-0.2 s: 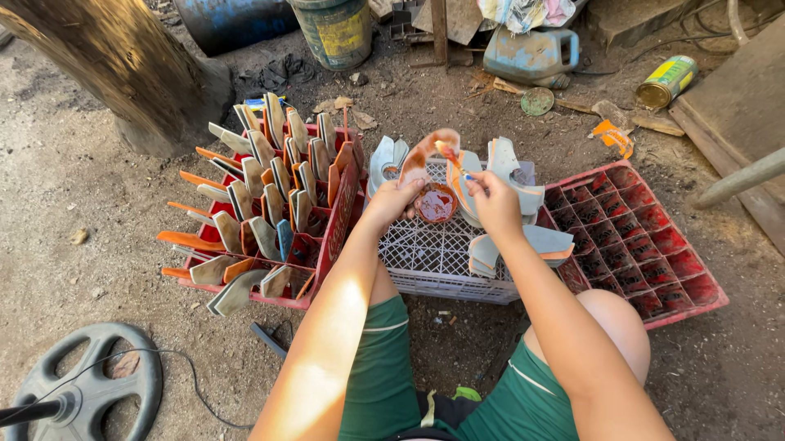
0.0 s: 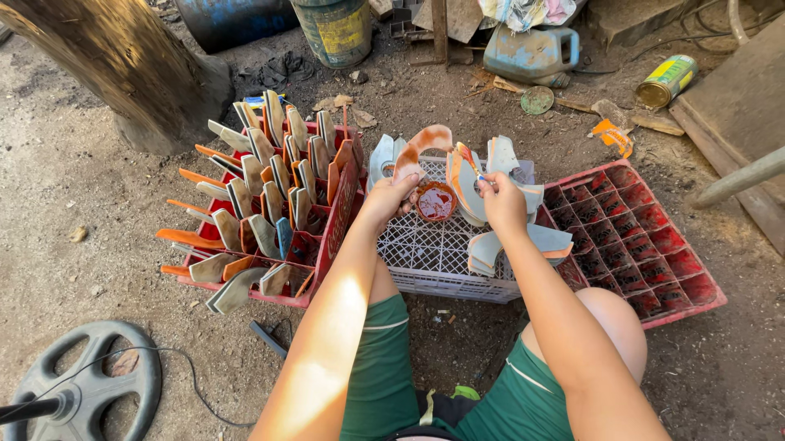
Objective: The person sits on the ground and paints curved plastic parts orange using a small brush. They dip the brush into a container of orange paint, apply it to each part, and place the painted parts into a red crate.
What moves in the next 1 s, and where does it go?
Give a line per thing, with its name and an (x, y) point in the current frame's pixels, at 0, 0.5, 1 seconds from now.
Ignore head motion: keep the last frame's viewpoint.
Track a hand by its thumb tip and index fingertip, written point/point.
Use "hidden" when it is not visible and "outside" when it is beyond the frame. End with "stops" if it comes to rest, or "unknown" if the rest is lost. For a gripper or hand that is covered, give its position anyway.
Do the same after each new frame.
right hand: (477, 184)/(480, 179) (477, 178)/(481, 173) (489, 173)/(494, 169)

